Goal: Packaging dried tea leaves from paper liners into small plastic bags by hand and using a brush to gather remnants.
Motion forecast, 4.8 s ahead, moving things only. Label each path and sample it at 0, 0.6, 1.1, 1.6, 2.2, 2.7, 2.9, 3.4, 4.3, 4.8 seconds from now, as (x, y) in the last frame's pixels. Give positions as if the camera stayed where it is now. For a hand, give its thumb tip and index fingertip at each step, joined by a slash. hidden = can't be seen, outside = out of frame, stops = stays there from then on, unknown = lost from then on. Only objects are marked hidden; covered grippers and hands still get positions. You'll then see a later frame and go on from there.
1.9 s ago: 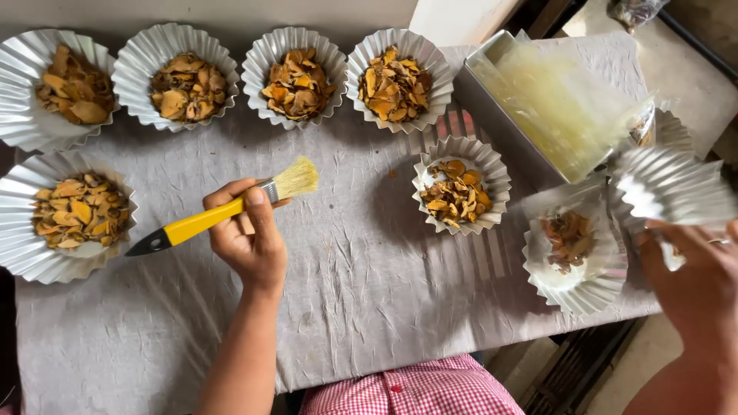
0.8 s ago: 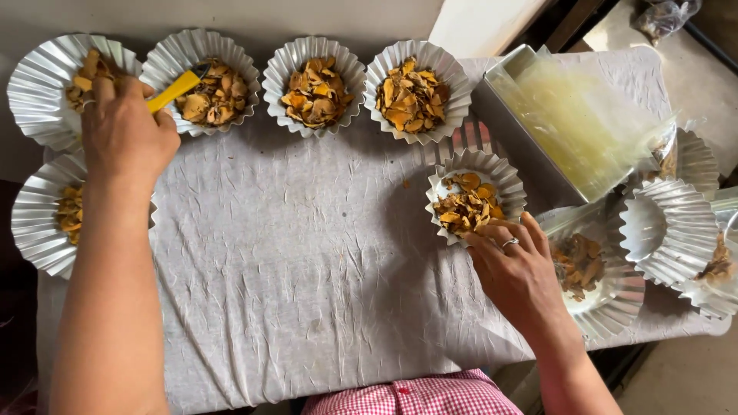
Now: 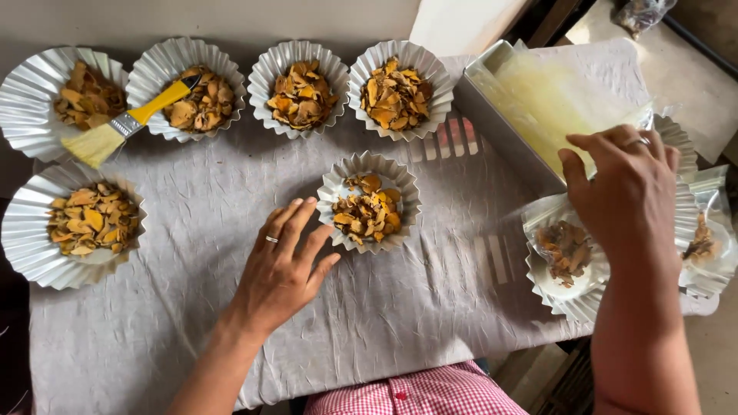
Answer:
small fluted silver liner: (369, 202) (369, 200) (352, 191) (351, 187) (351, 187) (351, 187) (351, 187) (351, 187) (351, 212) (350, 214)
small clear plastic bag: hidden (639, 128) (659, 136) (580, 96) (559, 92) (497, 256) (484, 264) (424, 270) (419, 207) (408, 215)
bunch of dried orange-brown leaves: (368, 211) (371, 209) (362, 201) (387, 202) (387, 202) (387, 202) (387, 202) (387, 202) (387, 202) (370, 211)
left hand: (339, 258)/(330, 226) (347, 249)/(343, 233) (354, 251)/(333, 224) (474, 99)/(493, 75) (499, 59)/(510, 49) (438, 234)/(444, 233) (427, 239)/(434, 212) (398, 284)/(422, 276) (359, 250)/(374, 224) (347, 233)/(355, 221)
right hand: (565, 155)/(575, 139) (597, 130)/(609, 127) (642, 125)/(655, 132) (595, 114)/(598, 124) (580, 141)/(605, 100) (545, 320)/(490, 185) (445, 336)/(481, 204) (393, 306)/(411, 229) (403, 237)/(407, 167) (392, 253)/(391, 182)

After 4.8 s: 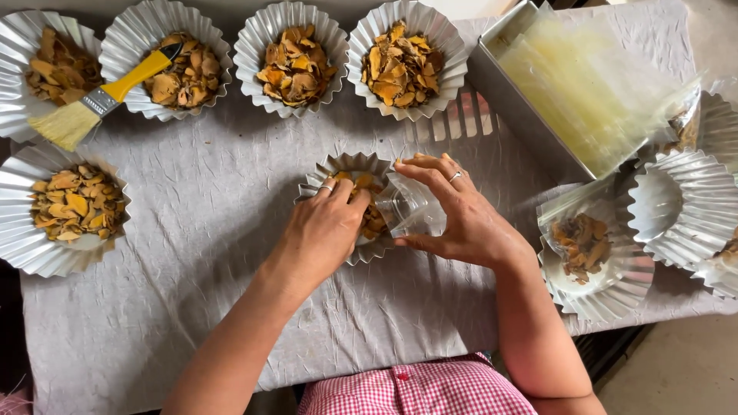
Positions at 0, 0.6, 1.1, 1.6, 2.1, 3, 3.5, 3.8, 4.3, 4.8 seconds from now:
small clear plastic bag: (413, 207) (408, 203) (395, 208) (405, 207) (417, 194) (405, 203) (397, 206) (403, 205) (425, 188) (424, 188)
bunch of dried orange-brown leaves: (368, 211) (337, 224) (312, 247) (352, 235) (354, 222) (329, 230) (335, 228) (337, 254) (366, 212) (370, 211)
left hand: (348, 221)/(356, 209) (358, 219)/(361, 197) (364, 239)/(368, 201) (363, 205)/(370, 196) (345, 250)/(357, 199) (348, 217)/(352, 203) (369, 221)/(366, 194) (365, 206)/(388, 202) (361, 227)/(370, 179) (342, 218)/(357, 191)
right hand: (394, 248)/(395, 170) (386, 249)/(389, 161) (374, 256)/(377, 163) (377, 257)/(388, 161) (398, 240)/(409, 153) (395, 242)/(400, 162) (375, 250)/(389, 162) (379, 246)/(393, 163) (402, 227)/(432, 147) (407, 232)/(431, 150)

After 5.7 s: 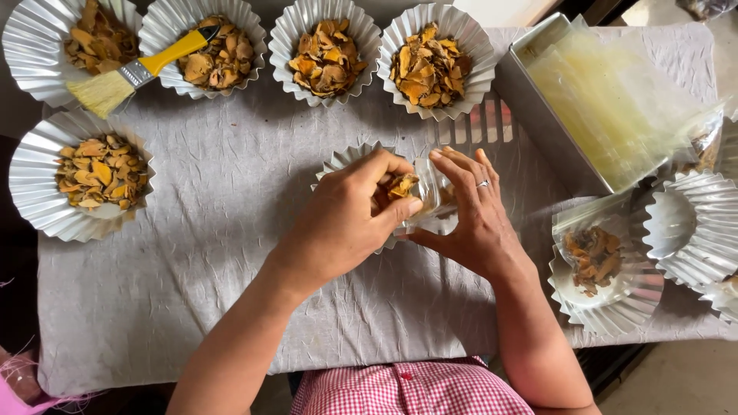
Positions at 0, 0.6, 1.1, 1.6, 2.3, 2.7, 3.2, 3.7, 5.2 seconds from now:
small clear plastic bag: (430, 196) (425, 192) (420, 199) (484, 176) (447, 187) (440, 191) (426, 195) stops
bunch of dried orange-brown leaves: (397, 188) (411, 192) (382, 196) (394, 203) (389, 206) (393, 210) (369, 190) (402, 189) (387, 203)
left hand: (414, 208)/(409, 183) (411, 177)/(423, 131) (398, 203)/(405, 180) (407, 185)/(406, 173) (368, 219)/(374, 203) (371, 218)/(383, 196) (379, 204)/(369, 187) (411, 193)/(413, 178) (381, 227)/(383, 209)
right hand: (404, 236)/(435, 158) (400, 230)/(435, 155) (390, 242)/(426, 152) (438, 206)/(497, 133) (415, 222)/(454, 141) (414, 227)/(444, 148) (400, 238)/(432, 152) (392, 239)/(424, 155) (402, 233)/(431, 152)

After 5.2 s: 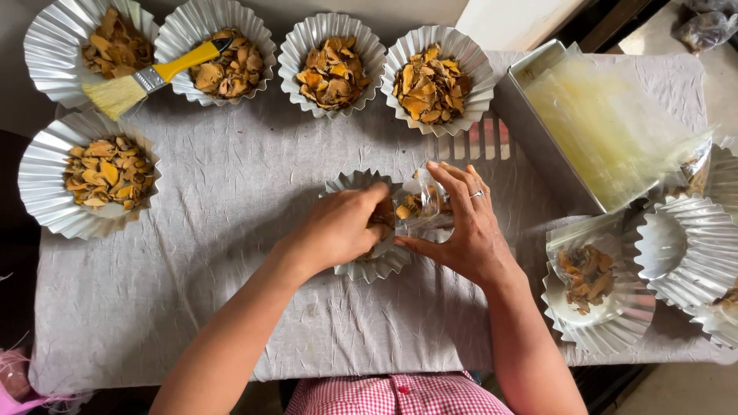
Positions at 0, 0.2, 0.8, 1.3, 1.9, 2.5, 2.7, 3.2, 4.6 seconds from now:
small clear plastic bag: (423, 206) (423, 211) (428, 215) (424, 222) (463, 194) (453, 194) (450, 195) (440, 201) (442, 202)
bunch of dried orange-brown leaves: (384, 216) (375, 216) (427, 213) (428, 222) (462, 185) (450, 186) (445, 186) (433, 194) (435, 198)
left hand: (377, 239)/(380, 221) (378, 214)/(373, 203) (409, 218)/(426, 216) (436, 267)/(428, 212) (366, 234)/(378, 227) (356, 243)/(366, 225) (364, 246)/(370, 226) (360, 235)/(369, 225) (369, 244)/(386, 231)
right hand: (398, 245)/(429, 167) (393, 250)/(425, 172) (389, 251)/(428, 173) (394, 253)/(430, 177) (423, 219)/(480, 156) (420, 220)/(471, 155) (417, 220)/(466, 156) (412, 232)/(452, 162) (410, 234)/(455, 165)

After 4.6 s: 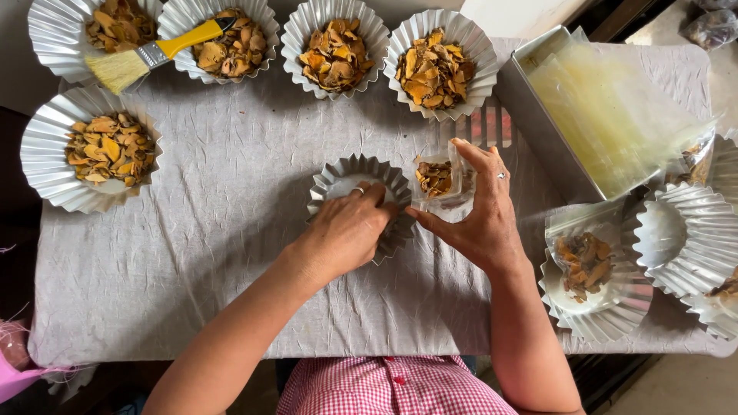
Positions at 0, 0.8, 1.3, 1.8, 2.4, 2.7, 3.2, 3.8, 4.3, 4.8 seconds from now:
small clear plastic bag: (442, 182) (438, 186) (428, 194) (436, 188) (432, 186) (432, 186) (428, 188) (426, 189) (424, 190) (421, 193)
bunch of dried orange-brown leaves: (435, 178) (430, 183) (421, 192) (430, 185) (424, 184) (423, 183) (419, 183) (416, 185) (414, 187) (410, 190)
left hand: (368, 226)/(386, 214) (360, 228)/(363, 222) (407, 191)/(403, 187) (340, 220)/(346, 203) (353, 225)/(361, 215) (366, 228)/(370, 211) (335, 242)/(352, 221) (360, 227)/(370, 218) (356, 236)/(366, 228) (364, 222)/(364, 222)
right hand: (409, 214)/(455, 144) (409, 219)/(450, 150) (402, 227)/(436, 154) (408, 220)/(448, 149) (407, 219)/(443, 145) (405, 219)/(441, 147) (406, 223)/(438, 150) (404, 223)/(437, 152) (402, 226)/(433, 155) (400, 230)/(428, 154)

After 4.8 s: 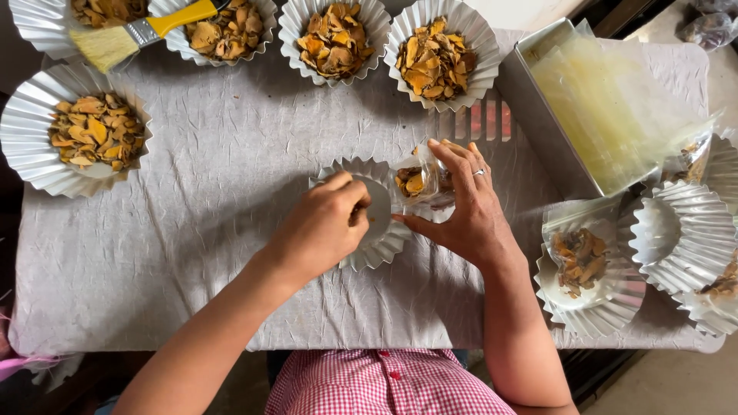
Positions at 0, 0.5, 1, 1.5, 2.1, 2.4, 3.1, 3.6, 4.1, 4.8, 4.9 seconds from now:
small fluted silver liner: (360, 213) (360, 213) (360, 213) (360, 213) (360, 213) (360, 213) (356, 193) stops
small clear plastic bag: (422, 184) (424, 192) (420, 187) (421, 188) (418, 187) (417, 191) (422, 182) (418, 183) (417, 186) (411, 184) (408, 168)
left hand: (363, 213)/(363, 213) (395, 197)/(414, 181) (364, 231)/(363, 234) (336, 234)/(350, 209) (338, 217)/(346, 235) (383, 200)/(383, 199) (346, 179)/(364, 160) (341, 204)/(350, 200) (356, 187)/(356, 187) (375, 196)/(389, 184) (358, 190)/(370, 171)
right hand: (399, 222)/(431, 145) (400, 231)/(429, 151) (398, 224)/(432, 150) (397, 224)/(434, 150) (395, 224)/(428, 150) (393, 227)/(423, 152) (399, 218)/(433, 145) (395, 220)/(429, 147) (395, 225)/(425, 148) (448, 190)/(482, 129) (474, 164)/(480, 143)

